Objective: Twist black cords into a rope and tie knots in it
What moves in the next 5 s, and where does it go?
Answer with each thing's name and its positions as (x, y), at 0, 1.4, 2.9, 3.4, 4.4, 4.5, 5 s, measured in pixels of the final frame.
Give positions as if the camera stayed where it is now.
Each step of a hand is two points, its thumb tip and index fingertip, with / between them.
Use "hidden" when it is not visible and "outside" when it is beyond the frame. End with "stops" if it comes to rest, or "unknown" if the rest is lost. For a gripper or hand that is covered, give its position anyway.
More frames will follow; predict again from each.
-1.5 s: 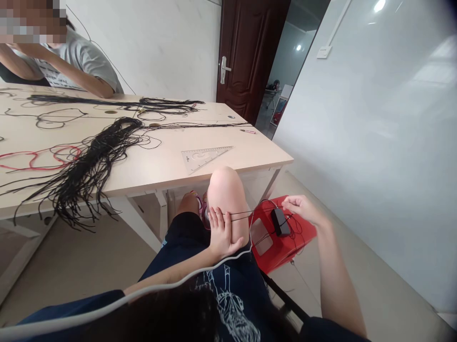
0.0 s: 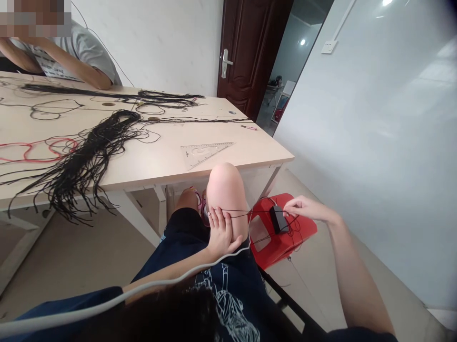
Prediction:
black twisted cord: (268, 210) (266, 213) (264, 215) (263, 212) (264, 215) (264, 218) (265, 219)
left hand: (240, 234)/(228, 213) (237, 235)/(226, 213) (232, 241)/(217, 214) (232, 240)/(223, 215) (232, 241)/(218, 213) stops

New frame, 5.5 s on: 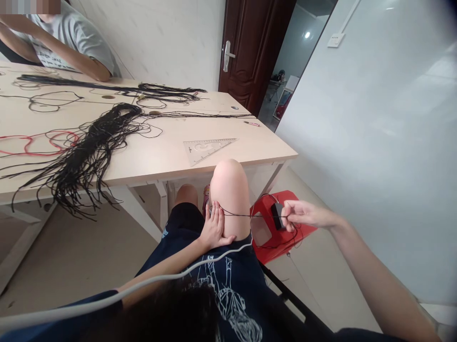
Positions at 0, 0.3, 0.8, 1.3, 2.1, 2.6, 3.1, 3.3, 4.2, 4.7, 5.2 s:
black twisted cord: (268, 217) (266, 211) (267, 216) (263, 220) (267, 216) (266, 219) (263, 220) (266, 216) (263, 222) (268, 219) (261, 224)
right hand: (286, 219)/(290, 218) (287, 205)/(282, 210) (282, 215)/(286, 218) (275, 219)/(280, 221) (288, 211)/(284, 218) (282, 214)/(283, 222) (275, 218)/(277, 223) (286, 214)/(283, 223) (277, 220)/(279, 218) (285, 214)/(283, 221) (276, 222)/(274, 231)

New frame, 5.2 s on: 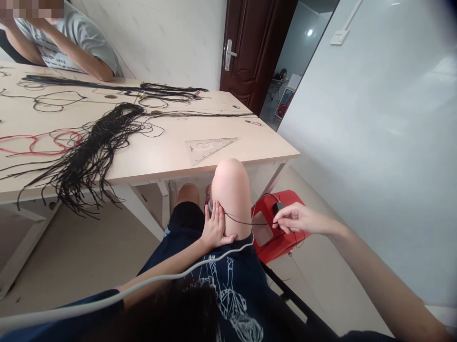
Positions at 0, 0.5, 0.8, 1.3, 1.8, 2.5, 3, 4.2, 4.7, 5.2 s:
black twisted cord: (263, 224) (264, 221) (266, 211) (268, 216) (269, 216) (270, 215) (270, 205) (214, 128) (210, 136) (208, 140)
left hand: (237, 234)/(222, 207) (237, 235)/(222, 208) (237, 235)/(223, 208) (237, 234)/(226, 209) (230, 226)/(230, 211) (229, 214)/(228, 205) (222, 205)/(221, 207) (188, 124)/(181, 129) (184, 136)/(180, 139) (185, 143)/(179, 145)
right hand: (278, 222)/(276, 231) (280, 221)/(280, 224) (287, 209)/(278, 213) (286, 220)/(285, 220) (286, 220)/(286, 220) (288, 219)/(288, 217) (290, 208)/(294, 206) (226, 131)/(224, 130) (218, 138)/(217, 136) (218, 140)/(219, 140)

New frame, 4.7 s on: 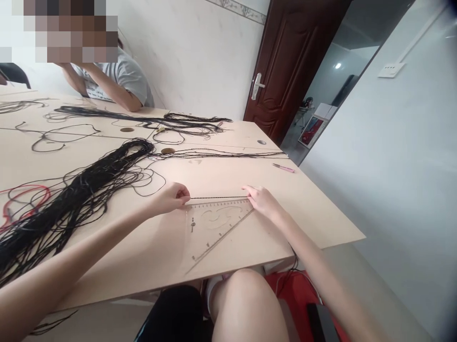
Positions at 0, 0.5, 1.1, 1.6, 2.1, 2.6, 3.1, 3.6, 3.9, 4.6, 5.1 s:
black twisted cord: (230, 197) (226, 200) (236, 194) (324, 335) hidden hidden hidden hidden hidden hidden hidden
left hand: (193, 200)/(188, 202) (194, 204)/(186, 207) (191, 194)/(186, 198) (182, 321)/(167, 318) unknown
right hand: (242, 197)/(240, 192) (240, 200)/(242, 198) (259, 193)/(251, 190) (390, 335)/(400, 325) unknown

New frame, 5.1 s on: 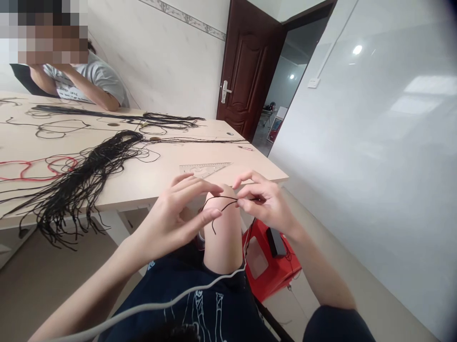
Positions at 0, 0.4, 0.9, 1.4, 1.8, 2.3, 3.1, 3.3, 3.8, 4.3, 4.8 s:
black twisted cord: (246, 199) (246, 208) (246, 207) (240, 214) (247, 203) (242, 205) (243, 209) (243, 210) (247, 207) (242, 213) (240, 218)
left hand: (222, 210)/(224, 199) (218, 199)/(225, 202) (207, 188)/(216, 181) (221, 206)/(223, 208) (237, 184)/(237, 187) (226, 184)/(232, 184) (233, 191)/(236, 187) (234, 191)/(235, 188) (235, 195)/(235, 194) (226, 190)/(228, 190) (237, 203)/(232, 211)
right hand: (237, 204)/(235, 211) (236, 204)/(234, 211) (236, 198)/(233, 206) (226, 209)/(224, 216) (239, 186)/(236, 194) (237, 192)/(230, 198) (238, 192)/(232, 195) (237, 193)/(232, 198) (240, 196)/(237, 205) (238, 204)/(232, 217) (232, 209)/(239, 222)

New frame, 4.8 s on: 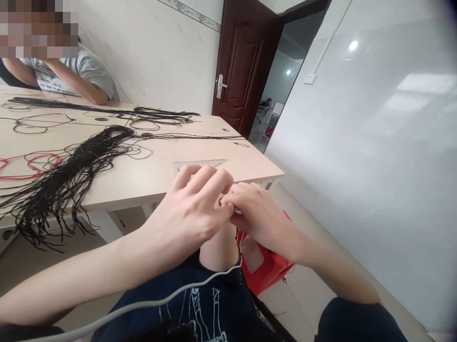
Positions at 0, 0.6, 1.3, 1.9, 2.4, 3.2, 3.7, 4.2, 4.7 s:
black twisted cord: (234, 217) (230, 216) (223, 228) (219, 226) (215, 222) (213, 217) (211, 222) (216, 221) (216, 217)
left hand: (230, 202)/(226, 209) (218, 209)/(224, 210) (220, 196)/(223, 203) (214, 214)/(219, 211) (212, 211)/(210, 211) (199, 202)/(207, 199) (190, 206)/(205, 190) (204, 213)/(199, 190) (206, 208)/(205, 207)
right hand: (227, 207)/(233, 220) (219, 189)/(219, 199) (214, 190)/(217, 195) (216, 200)/(209, 208) (221, 197)/(219, 202) (222, 200)/(219, 207) (222, 198)/(219, 202) (224, 197)/(222, 202) (226, 199)/(220, 205)

